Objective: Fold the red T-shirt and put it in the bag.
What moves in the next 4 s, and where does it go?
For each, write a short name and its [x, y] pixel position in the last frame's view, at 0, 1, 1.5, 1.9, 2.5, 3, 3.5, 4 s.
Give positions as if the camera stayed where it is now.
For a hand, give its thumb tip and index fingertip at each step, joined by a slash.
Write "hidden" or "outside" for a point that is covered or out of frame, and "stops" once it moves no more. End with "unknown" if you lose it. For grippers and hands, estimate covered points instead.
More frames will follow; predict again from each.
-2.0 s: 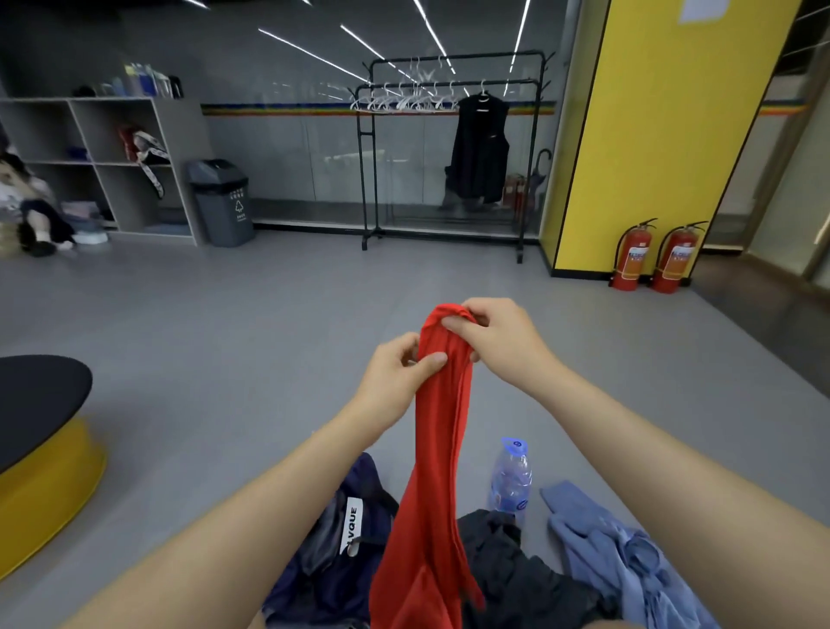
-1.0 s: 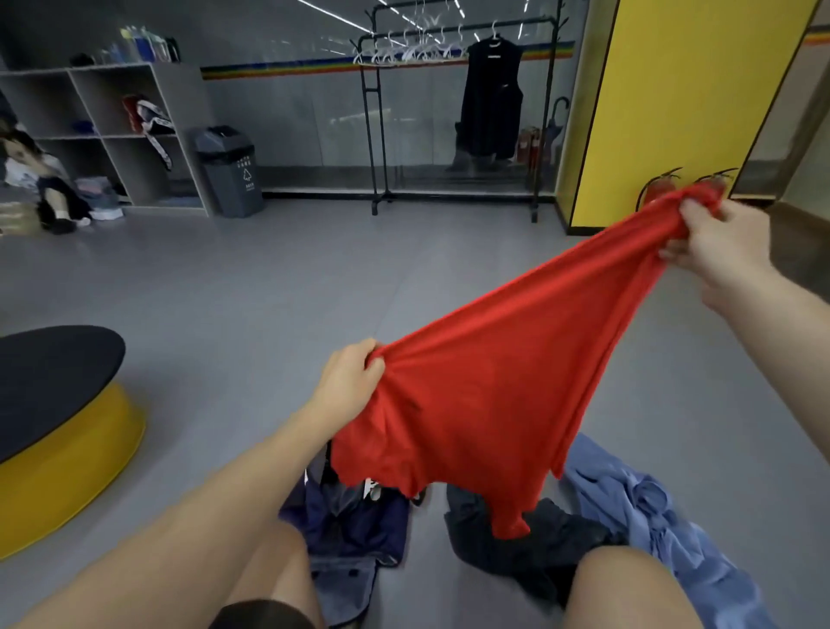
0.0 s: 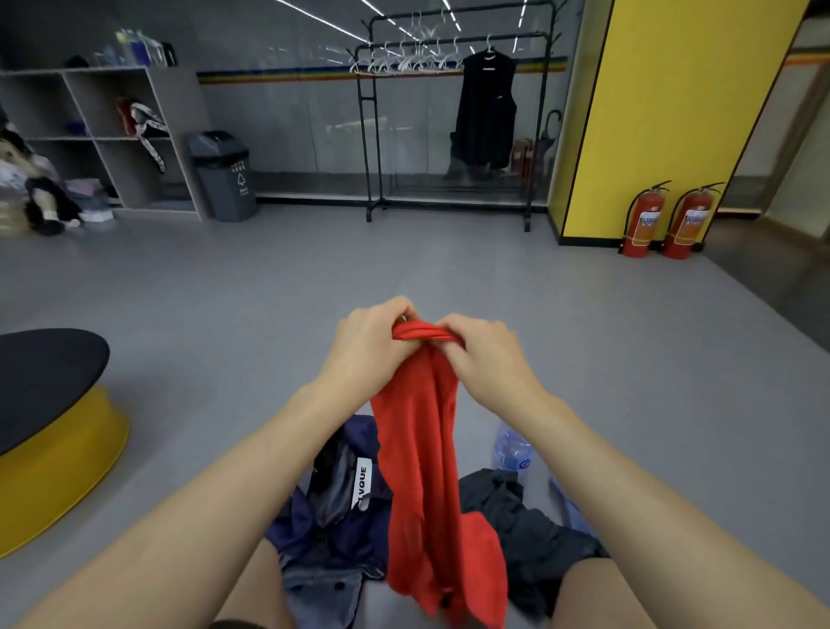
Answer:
red T-shirt: [425, 473] [440, 440] [441, 458] [461, 468] [435, 472] [429, 388] [430, 382] [442, 509]
left hand: [416, 337]/[414, 330] [407, 330]/[406, 339] [402, 385]/[401, 383] [378, 382]/[368, 389] [354, 410]/[346, 418] [349, 299]/[346, 311] [351, 390]/[353, 384] [356, 583]/[359, 585]
right hand: [437, 337]/[431, 334] [527, 343]/[508, 340] [513, 328]/[492, 326] [524, 366]/[520, 369] [548, 404]/[541, 415] [526, 293]/[523, 303] [538, 393]/[526, 396] [501, 611]/[494, 612]

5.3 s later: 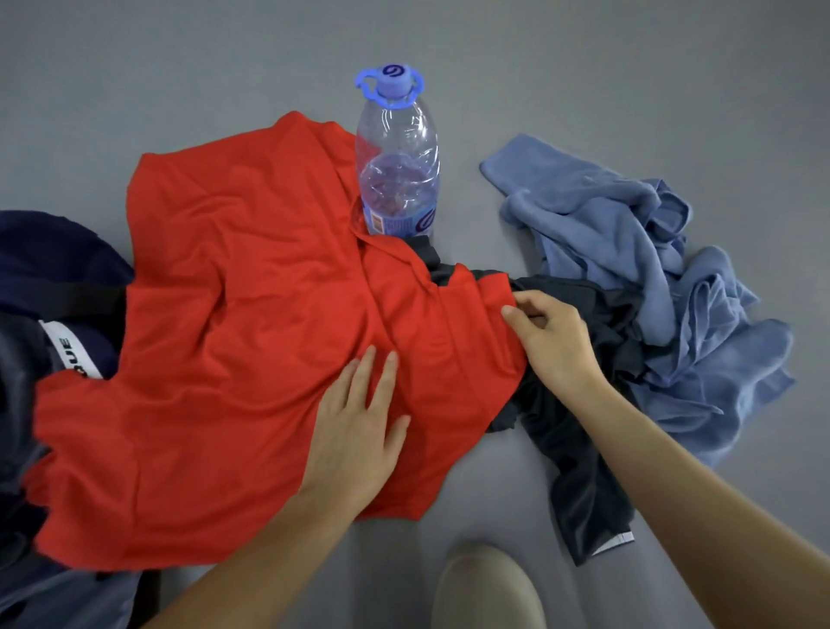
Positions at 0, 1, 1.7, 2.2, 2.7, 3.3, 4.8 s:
red T-shirt: [266, 344] [281, 314] [260, 341] [274, 337] [253, 343] [224, 338] [289, 343]
left hand: [406, 415]/[390, 352] [538, 292]/[521, 275] [332, 360]/[336, 362] [353, 466]/[344, 409] [6, 485]/outside outside [229, 497]/[219, 441]
right hand: [504, 304]/[497, 301] [500, 339]/[502, 338] [360, 472]/[360, 461] [371, 426]/[378, 370] [78, 410]/[71, 377] [76, 391]/[43, 385] [370, 499]/[373, 432]

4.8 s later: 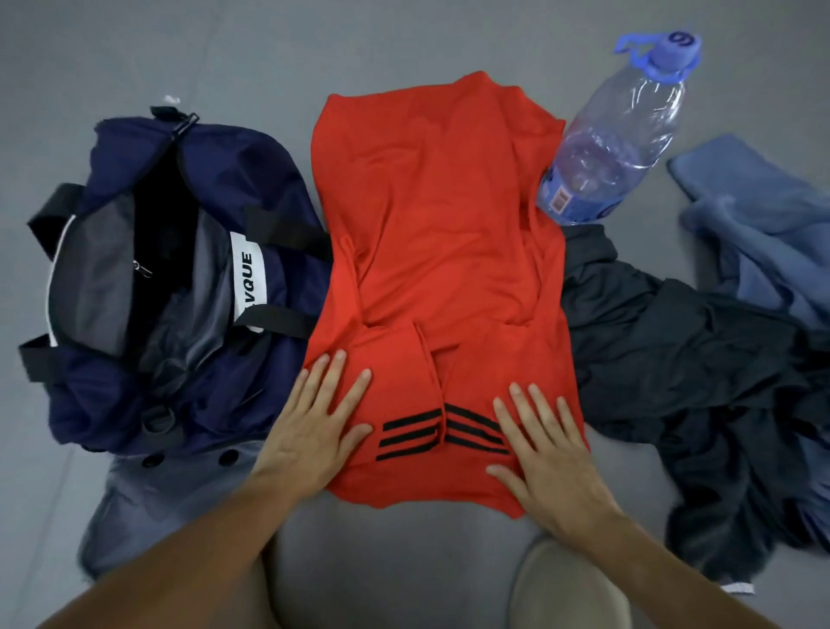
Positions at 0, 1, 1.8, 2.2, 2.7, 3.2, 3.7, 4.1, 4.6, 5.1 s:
red T-shirt: [441, 298] [422, 275] [416, 307] [423, 260] [409, 266] [434, 267] [424, 270] [418, 266] [433, 271] [425, 271]
navy duffel bag: [175, 285] [175, 285] [175, 285] [175, 285] [175, 285] [175, 285] [159, 289] [130, 270] [125, 243] [129, 246]
dark gray shorts: [642, 344] [642, 344] [642, 344] [642, 344] [642, 344] [636, 306] stops
left hand: [363, 422]/[359, 371] [319, 449]/[355, 416] [291, 371]/[322, 349] [346, 213]/[337, 175] [326, 294]/[297, 246] [414, 354]/[408, 307] [339, 393]/[296, 335] [266, 365]/[240, 313] [249, 343]/[233, 290] [362, 360]/[358, 316]
right hand: [490, 464]/[500, 403] [503, 451]/[483, 410] [533, 386]/[516, 376] [494, 212]/[503, 186] [460, 379]/[464, 330] [593, 327]/[611, 302] [512, 356]/[519, 307] [482, 368]/[498, 318] [477, 386]/[492, 333] [475, 391]/[484, 332]

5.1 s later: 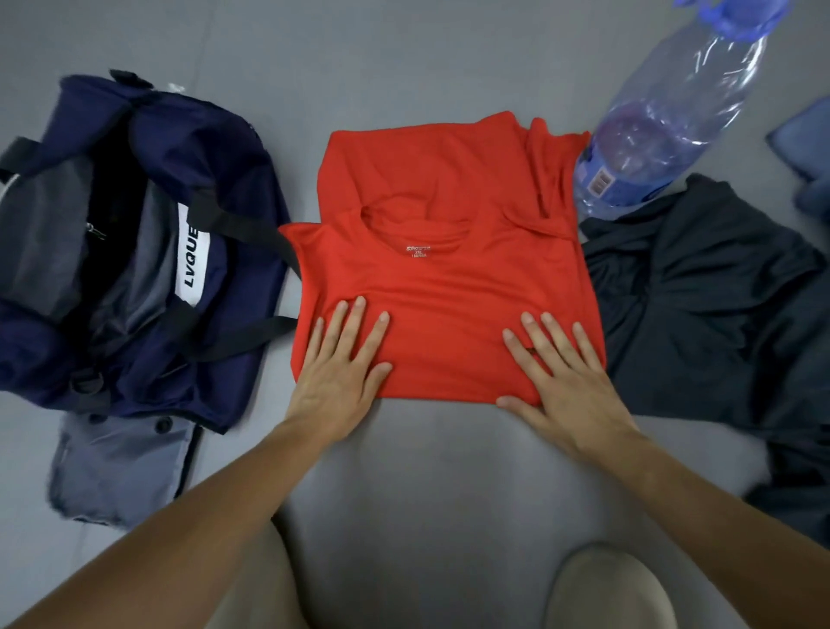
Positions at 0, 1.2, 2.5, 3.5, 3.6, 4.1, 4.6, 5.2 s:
red T-shirt: [447, 266] [438, 312] [446, 329] [439, 323] [441, 303] [442, 326] [442, 322] [455, 263]
left hand: [383, 362]/[378, 315] [295, 364]/[306, 351] [353, 400]/[350, 399] [405, 358]/[402, 293] [387, 314]/[401, 254] [422, 439]/[403, 393] [451, 446]/[450, 405] [415, 306]/[419, 229]
right hand: [505, 394]/[513, 330] [547, 350]/[543, 337] [563, 381]/[550, 384] [486, 373]/[501, 319] [481, 388]/[505, 336] [489, 450]/[478, 402] [472, 501]/[476, 422] [485, 287]/[474, 269]

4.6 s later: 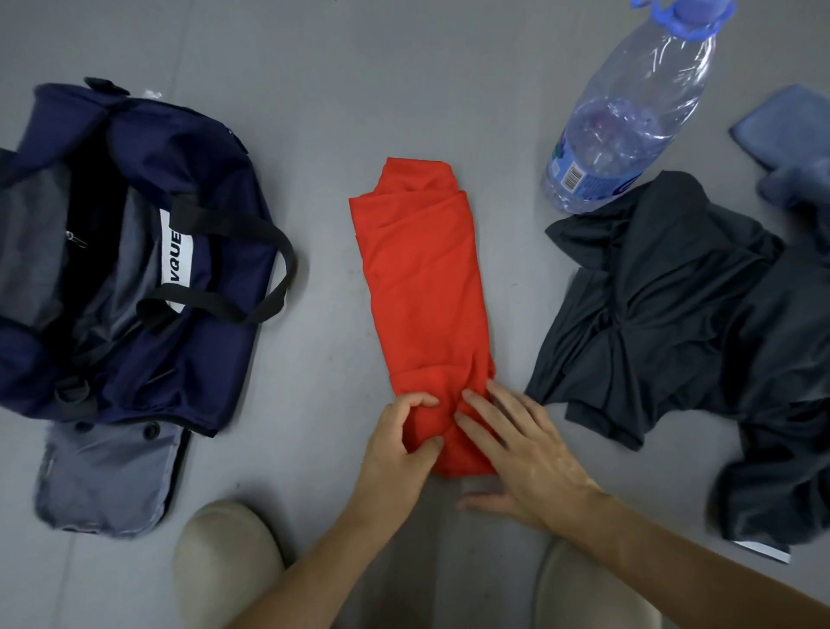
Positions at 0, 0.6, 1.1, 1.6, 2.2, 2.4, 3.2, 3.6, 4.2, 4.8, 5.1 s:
red T-shirt: [425, 318] [431, 258] [432, 304] [420, 341] [422, 327] [421, 328] [420, 336] [408, 354] [410, 331] [107, 190] [39, 302]
left hand: [438, 439]/[435, 398] [394, 301]/[395, 226] [433, 153]/[429, 92] [440, 200]/[425, 179] [385, 307]/[401, 269] [377, 328]/[402, 304] [383, 319]/[389, 280] [405, 391]/[398, 379] [373, 318]/[378, 318] [1, 146]/[36, 160] outside
right hand: [461, 491]/[462, 415] [460, 280]/[449, 263] [457, 150]/[442, 114] [449, 218]/[456, 191] [460, 300]/[449, 273] [433, 344]/[441, 310] [449, 316]/[444, 285] [430, 360]/[434, 349] [396, 317]/[411, 295] [39, 87]/[109, 122] [144, 231]/[157, 199]

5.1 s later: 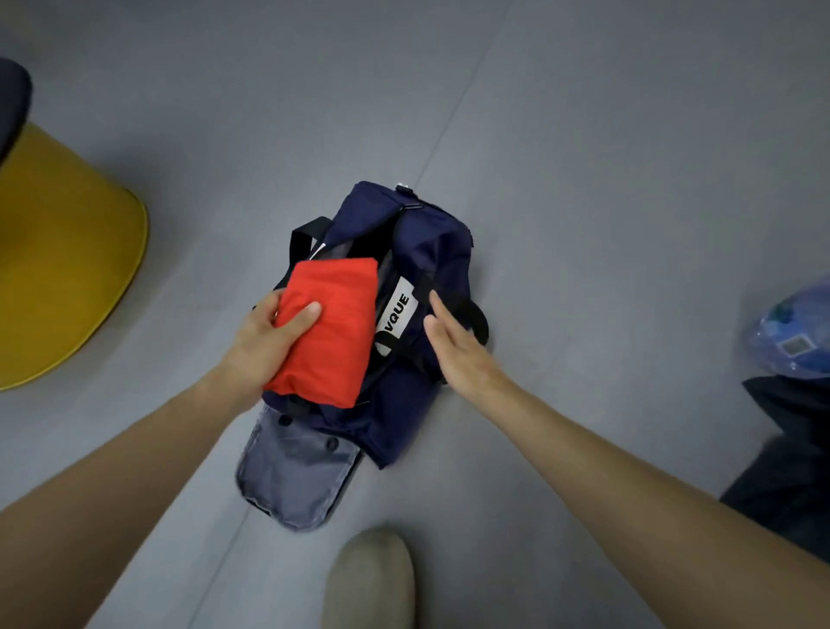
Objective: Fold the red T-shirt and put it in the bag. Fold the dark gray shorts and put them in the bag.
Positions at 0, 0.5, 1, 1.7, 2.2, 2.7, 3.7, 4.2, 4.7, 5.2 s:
red T-shirt: [327, 331] [311, 358] [425, 318] [489, 300] [482, 295] [464, 289] [464, 289] [464, 289] [464, 289] hidden
navy duffel bag: [389, 311] [371, 311] [401, 328] [439, 329] [442, 330] [422, 321] [427, 344] stops
dark gray shorts: [791, 473] [791, 473] [791, 473] [791, 473] [791, 473] [791, 473] outside outside hidden hidden
left hand: [325, 301]/[312, 293] [299, 335]/[300, 327] [415, 290]/[408, 280] [491, 309]/[477, 253] [489, 333]/[497, 263] [580, 326]/[564, 276] [815, 529]/outside [784, 585]/[783, 519] outside unknown
right hand: [427, 307]/[432, 283] [398, 331]/[401, 312] [483, 328]/[493, 315] [549, 352]/[555, 278] [557, 352]/[571, 280] [589, 338]/[615, 283] outside outside unknown

